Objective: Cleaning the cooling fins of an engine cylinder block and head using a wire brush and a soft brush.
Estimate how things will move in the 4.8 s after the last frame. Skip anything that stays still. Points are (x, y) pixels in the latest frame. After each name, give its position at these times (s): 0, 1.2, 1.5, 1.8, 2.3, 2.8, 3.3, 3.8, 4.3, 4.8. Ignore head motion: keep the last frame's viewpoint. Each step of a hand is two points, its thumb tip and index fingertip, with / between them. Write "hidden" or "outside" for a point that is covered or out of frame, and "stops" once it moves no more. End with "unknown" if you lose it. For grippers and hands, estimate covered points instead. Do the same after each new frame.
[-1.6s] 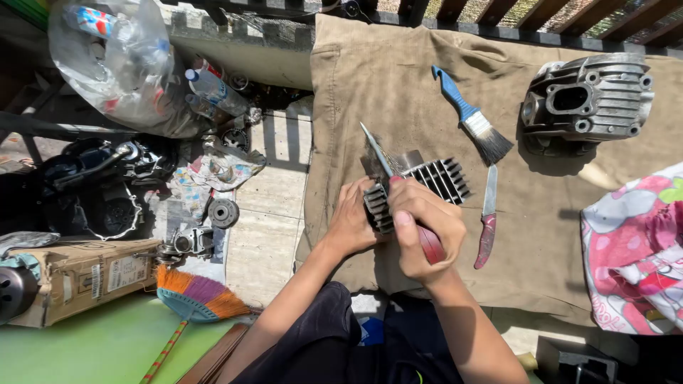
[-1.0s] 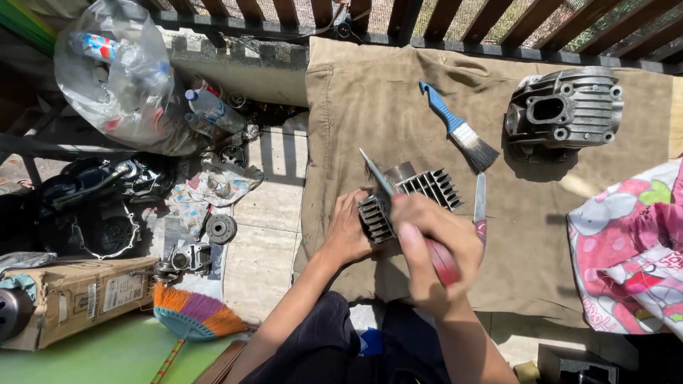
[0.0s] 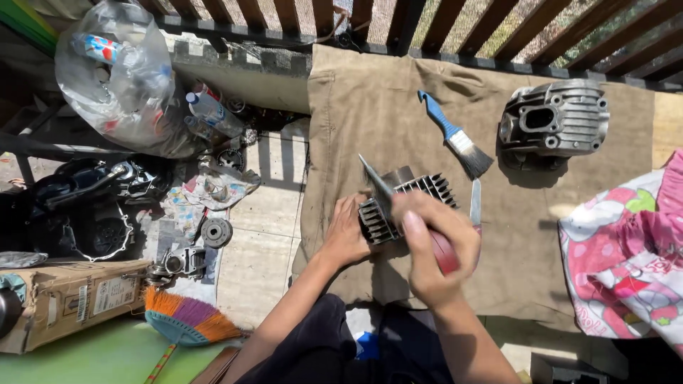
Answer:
wire brush with red handle: (399, 205) (415, 243) (412, 241) (392, 206) (395, 205) (405, 198) (386, 198) stops
right hand: (411, 210)/(399, 235) (425, 290)/(416, 297) (416, 293)/(419, 306) (378, 235)/(378, 246) (392, 233)/(383, 246) (428, 210)/(408, 224) (381, 217)/(381, 225) (390, 228)/(388, 236) (373, 221)/(381, 238) (372, 224)/(379, 239)

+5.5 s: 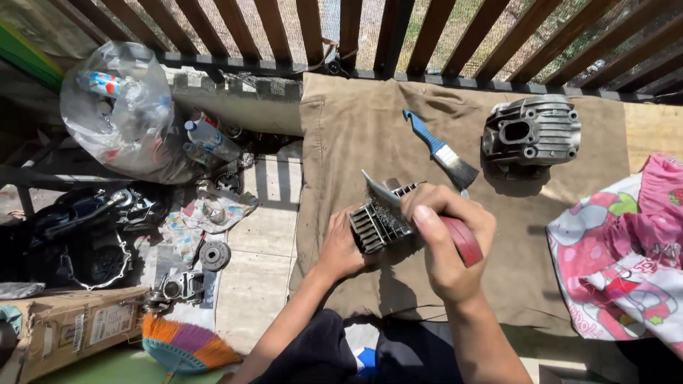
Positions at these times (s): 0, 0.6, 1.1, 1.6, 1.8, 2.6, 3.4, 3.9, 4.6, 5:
wire brush with red handle: (409, 209) (509, 195) (391, 186) (389, 187) (445, 196) (402, 184) (386, 190) (487, 241) (395, 216) (401, 245)
right hand: (418, 204)/(417, 234) outside/(629, 258) (412, 190)/(403, 206) (405, 197)/(405, 216) (486, 257)/(514, 264) (433, 177)/(431, 203) (392, 186)/(390, 201) (515, 331)/(620, 368) (410, 245)/(401, 256) (416, 271)/(412, 290)

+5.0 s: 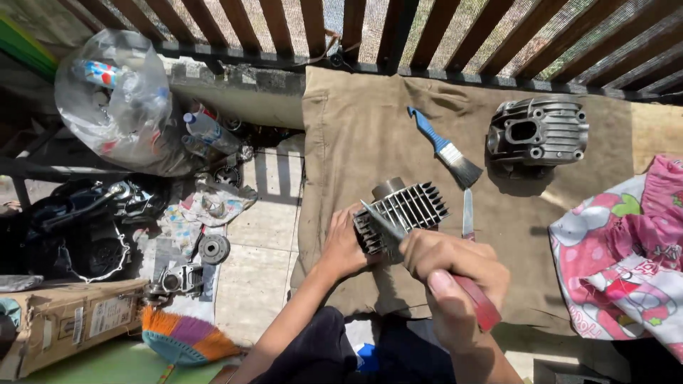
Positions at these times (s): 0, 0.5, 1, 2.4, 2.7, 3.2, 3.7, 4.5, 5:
wire brush with red handle: (411, 245) (405, 228) (408, 237) (401, 248) (397, 202) (412, 198) (409, 185) (402, 202) (397, 222)
left hand: (386, 258)/(368, 211) (382, 248)/(371, 204) (386, 247)/(374, 203) (383, 243)/(376, 203) (384, 245)/(371, 202) (381, 245)/(373, 207) (387, 250)/(369, 206) (386, 248)/(369, 204) (382, 247)/(376, 210)
right hand: (427, 273)/(421, 291) (419, 276)/(417, 283) (424, 287)/(419, 292) (403, 328)/(405, 321) (409, 239)/(406, 239) (448, 211)/(441, 221) (445, 187)/(435, 201) (409, 221)/(407, 239) (401, 272)/(403, 278)

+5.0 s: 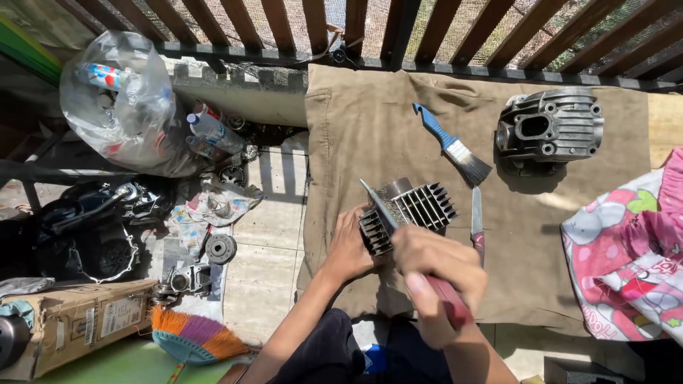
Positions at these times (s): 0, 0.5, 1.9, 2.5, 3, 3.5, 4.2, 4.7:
wire brush with red handle: (401, 233) (407, 244) (403, 230) (422, 264) (422, 228) (416, 222) (405, 206) (399, 218)
right hand: (407, 284)/(409, 290) (415, 303)/(418, 311) (407, 289)/(411, 288) (448, 335)/(439, 336) (425, 254)/(455, 252) (449, 258)/(427, 266) (426, 204)/(414, 226) (405, 237)/(400, 257)

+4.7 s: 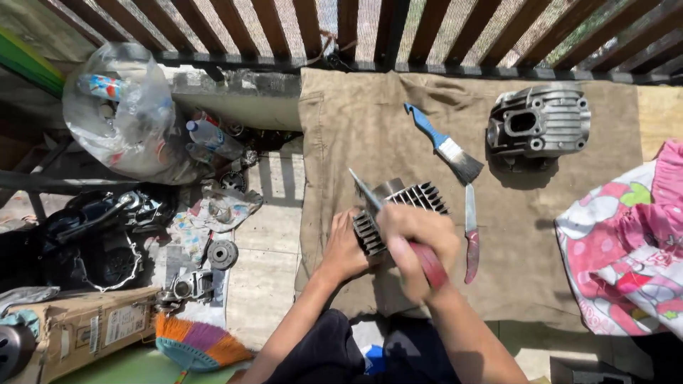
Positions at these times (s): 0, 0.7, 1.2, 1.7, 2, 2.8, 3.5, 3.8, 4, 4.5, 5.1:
wire brush with red handle: (386, 217) (384, 204) (385, 204) (381, 204) (401, 232) (390, 202) (399, 225) (387, 203) (395, 223) (397, 220) (388, 202)
right hand: (391, 235)/(389, 255) (391, 218)/(382, 231) (393, 222)/(388, 236) (385, 224)/(378, 237) (413, 267)/(406, 281) (402, 212)/(397, 231) (414, 248)/(405, 267) (395, 218)/(388, 233) (410, 268)/(406, 270) (412, 262)/(410, 264) (401, 220)/(393, 232)

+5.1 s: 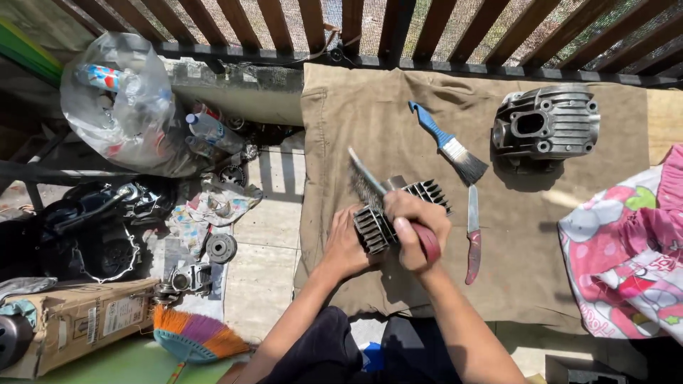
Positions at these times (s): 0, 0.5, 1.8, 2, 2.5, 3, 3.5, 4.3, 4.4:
wire brush with red handle: (388, 197) (393, 196) (394, 227) (380, 199) (377, 201) (387, 195) (383, 196) (385, 204) (379, 195)
right hand: (401, 215)/(394, 228) (393, 217)/(392, 226) (404, 291)/(404, 285) (385, 218)/(382, 233) (365, 239)/(372, 246) (398, 206)/(393, 222) (389, 205)/(382, 223) (391, 231)/(386, 237) (372, 216)/(376, 225)

